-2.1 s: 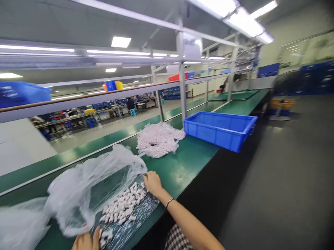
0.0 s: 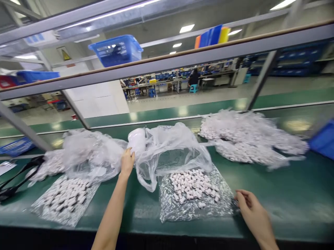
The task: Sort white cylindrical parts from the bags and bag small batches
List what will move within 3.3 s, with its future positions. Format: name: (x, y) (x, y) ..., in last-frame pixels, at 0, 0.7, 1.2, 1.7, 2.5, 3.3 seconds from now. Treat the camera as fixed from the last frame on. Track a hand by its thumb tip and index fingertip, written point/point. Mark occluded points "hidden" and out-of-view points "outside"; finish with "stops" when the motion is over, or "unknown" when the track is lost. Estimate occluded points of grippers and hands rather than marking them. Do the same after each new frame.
left hand: (134, 153)/(133, 148) (130, 149)/(130, 150) (132, 155)/(131, 153) (144, 169)/(141, 157) (159, 161)/(158, 161) (165, 189)/(166, 177)

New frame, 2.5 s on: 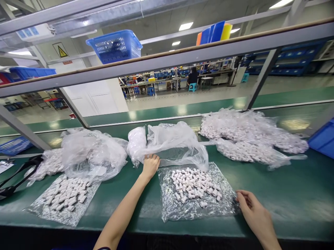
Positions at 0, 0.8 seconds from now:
left hand: (159, 160)/(158, 160) (166, 189)/(167, 176)

